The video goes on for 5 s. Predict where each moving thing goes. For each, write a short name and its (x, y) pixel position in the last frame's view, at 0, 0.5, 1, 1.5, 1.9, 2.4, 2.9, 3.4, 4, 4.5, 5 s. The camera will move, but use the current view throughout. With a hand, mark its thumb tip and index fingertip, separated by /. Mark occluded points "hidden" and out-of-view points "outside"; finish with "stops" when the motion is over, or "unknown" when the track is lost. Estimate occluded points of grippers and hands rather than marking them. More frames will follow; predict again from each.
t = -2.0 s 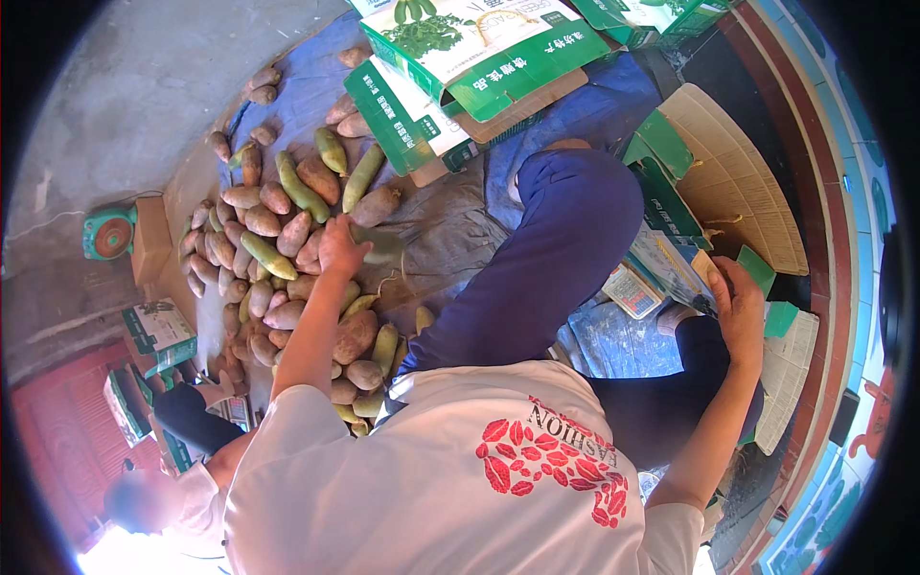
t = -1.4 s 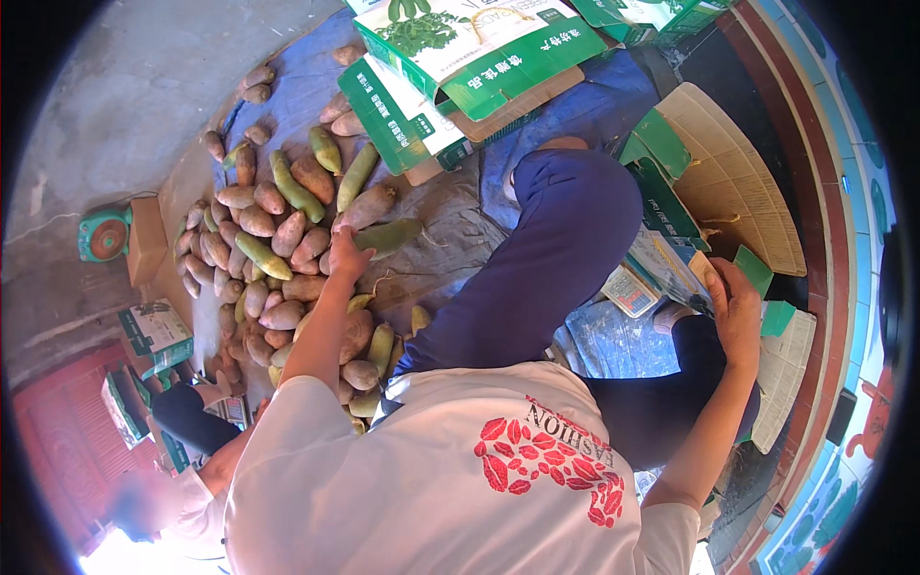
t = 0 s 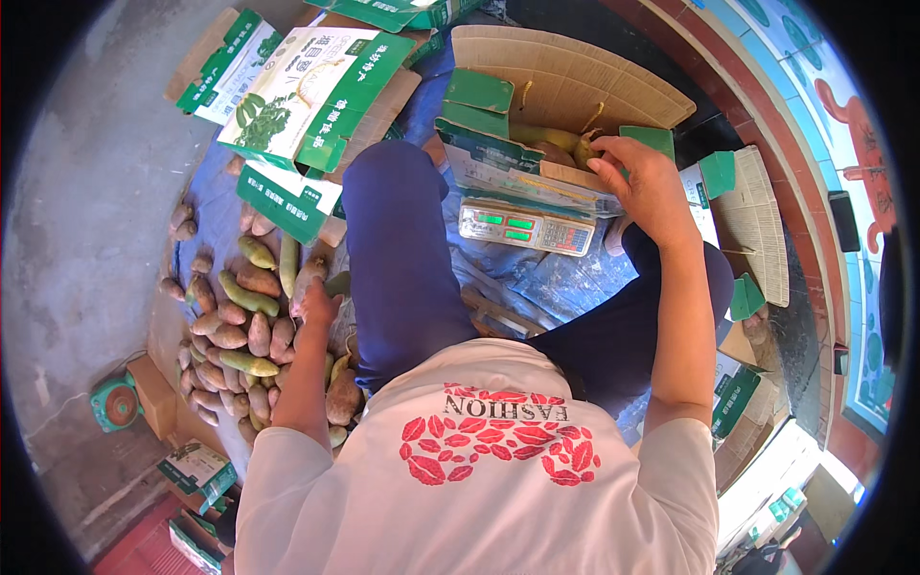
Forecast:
large green radish: (336, 285) (325, 281) (312, 278) (329, 92) (531, 118) (552, 166) stops
left hand: (344, 298)/(322, 284) (350, 296)/(335, 277) (311, 288)/(287, 275) (260, 140)/(240, 117) (529, 109)/(509, 81) (451, 81)/(453, 61) (311, 225)/(309, 222) (366, 347)/(363, 345) (372, 383)/(365, 376) (378, 386)/(372, 377) (372, 360)/(365, 348)
right hand: (597, 166)/(604, 150) (602, 169)/(605, 150) (607, 161)/(614, 153) (616, 139)/(624, 139) (635, 149)/(642, 143) (627, 148)/(635, 145) (623, 148)/(629, 144) (611, 151)/(617, 145) stops

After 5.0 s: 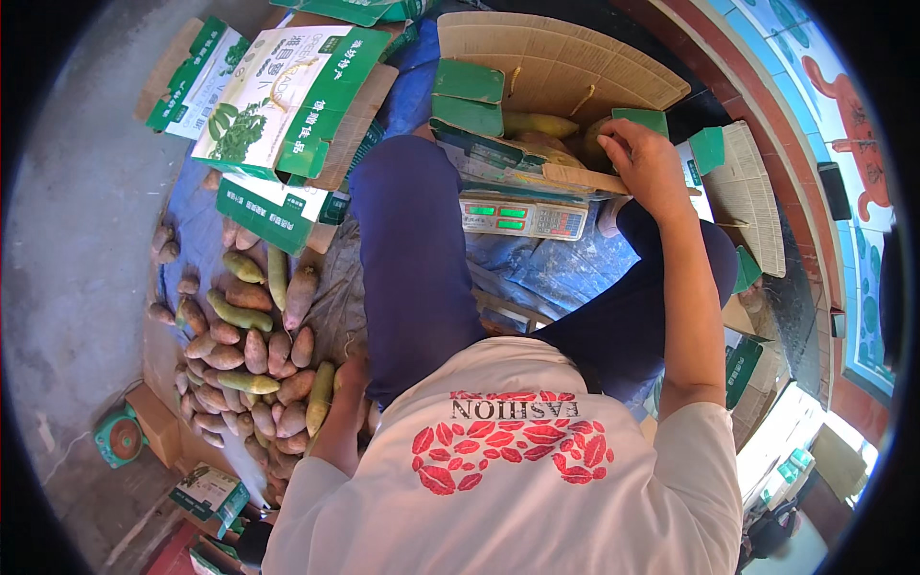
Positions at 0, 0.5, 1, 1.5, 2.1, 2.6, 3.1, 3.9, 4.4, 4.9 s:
green and white cardboard gift box: (551, 124) (551, 124) (551, 124) (551, 124) (551, 124) (551, 124) (552, 101) (573, 128) (668, 295) (653, 386)
green radish with thin root: hidden (344, 315) hidden hidden (333, 304) (335, 290) stops
left hand: (373, 364)/(365, 353) (351, 325)/(334, 309) (351, 312)/(345, 303) (359, 303)/(344, 300) (348, 312)/(326, 294) (298, 220)/(288, 206) (436, 148)/(450, 109) (490, 135)/(486, 123) (661, 278)/(666, 273) (687, 300)/(695, 296)
right hand: (608, 141)/(611, 131) (608, 142)/(611, 132) (603, 143)/(607, 134) (611, 143)/(616, 133) (624, 129)/(628, 123) (695, 104)/(698, 103) (632, 73)/(639, 59) (656, 124)/(654, 123) (731, 331)/(730, 335) (726, 409)/(732, 417)

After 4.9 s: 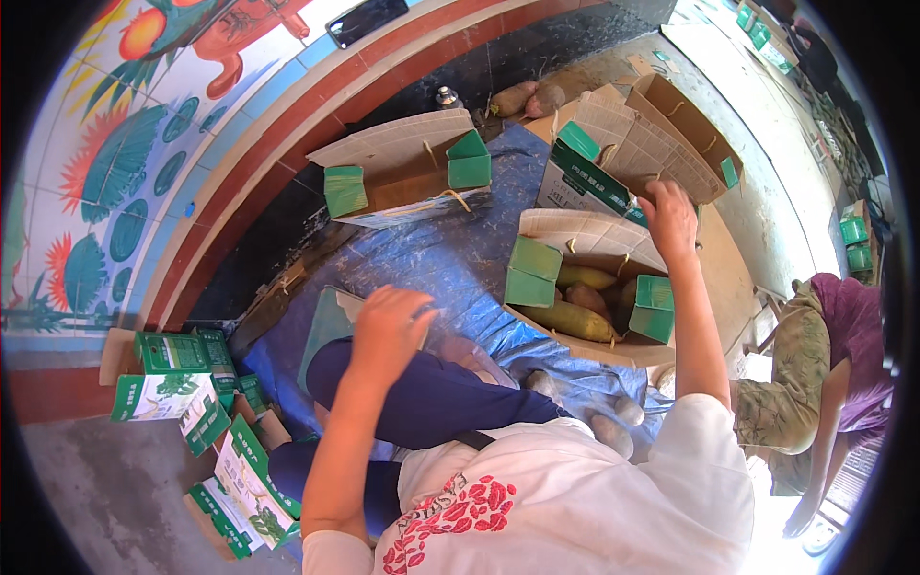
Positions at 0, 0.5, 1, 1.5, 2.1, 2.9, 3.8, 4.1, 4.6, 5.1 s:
green and white cardboard gift box: (640, 158) (633, 155) (525, 40) (206, 330) (281, 375) (279, 376) (290, 366) stops
left hand: (432, 314)/(428, 303) (270, 396)/(271, 388) (260, 410)/(262, 405) (226, 458)/(222, 445) (239, 445)/(239, 436) (237, 433)/(237, 427) (323, 527)/(321, 528) (438, 502)/(437, 510) (453, 460)/(460, 458) (427, 498)/(433, 498)
right hand: (640, 198)/(654, 187) (634, 185)/(639, 179) (598, 33)/(600, 18) (217, 305)/(205, 308) (317, 382)/(309, 380) (258, 309)/(259, 298) (313, 386)/(307, 392) (319, 387)/(313, 388) (316, 389)/(313, 385) (319, 387)/(313, 380)

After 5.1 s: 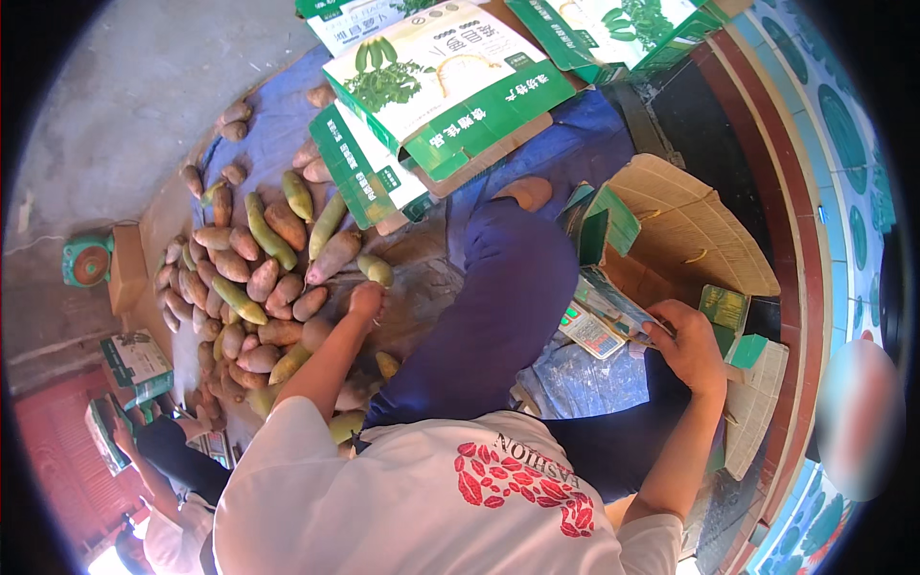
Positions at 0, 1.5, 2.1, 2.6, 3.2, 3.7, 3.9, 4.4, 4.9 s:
green radish with thin root: (374, 270) (625, 264) hidden hidden hidden hidden hidden hidden hidden
left hand: (386, 289)/(387, 298) (637, 250)/(622, 250) (674, 265)/(661, 256) outside outside outside outside outside outside
right hand: (652, 330)/(656, 316) (631, 307)/(633, 306) stops

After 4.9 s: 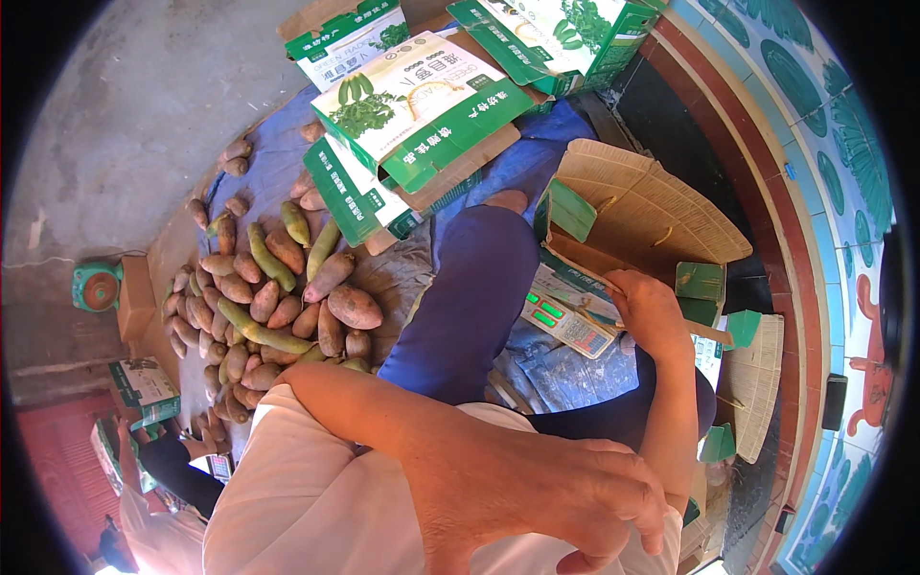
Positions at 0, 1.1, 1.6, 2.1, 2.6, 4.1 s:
pale green radish: hidden (382, 314) (382, 314) (401, 296) (409, 297) (355, 256)
left hand: outside/(556, 561) (322, 317)/(316, 307) (378, 371)/(372, 355) (440, 297)/(441, 283) (428, 297)/(426, 287) (338, 213)/(348, 246)
right hand: (615, 293)/(614, 283) (598, 278)/(594, 268) (633, 291)/(628, 279) (634, 295)/(623, 278) (632, 303)/(620, 283) (618, 294)/(612, 278)

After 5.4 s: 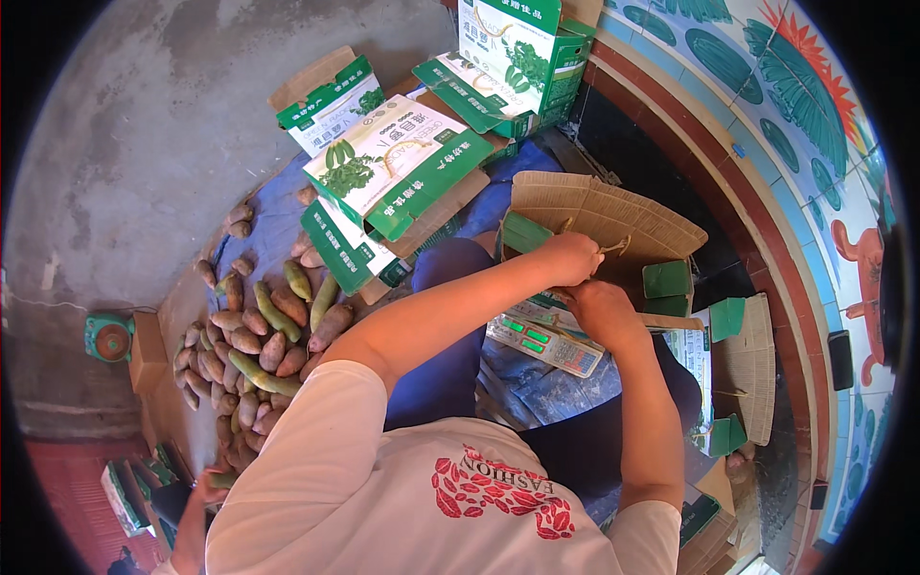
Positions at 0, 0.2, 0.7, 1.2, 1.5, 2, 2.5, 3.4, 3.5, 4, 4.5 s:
brown sweet potato: (409, 395) (409, 395) (409, 395) (409, 395) (409, 395) (409, 395) (409, 395) (409, 395) (409, 395) (383, 298) (500, 199)
left hand: (604, 261)/(589, 272) (610, 255)/(605, 272) (597, 251)/(598, 249) (390, 293)/(389, 289) (385, 383)/(385, 374) (388, 410)/(387, 399) (385, 395)/(385, 387) (388, 423)/(390, 403) (387, 417)/(390, 396) (393, 316)/(377, 292) (511, 218)/(488, 170)
right hand: (570, 299)/(573, 296) (572, 301)/(571, 295) (570, 302)/(570, 295) (576, 300)/(574, 292) (583, 305)/(577, 293) (586, 305)/(576, 290) (593, 304)/(579, 288) (593, 303)/(577, 287) (593, 302)/(579, 286) (581, 304)/(572, 290) (576, 301)/(573, 291)

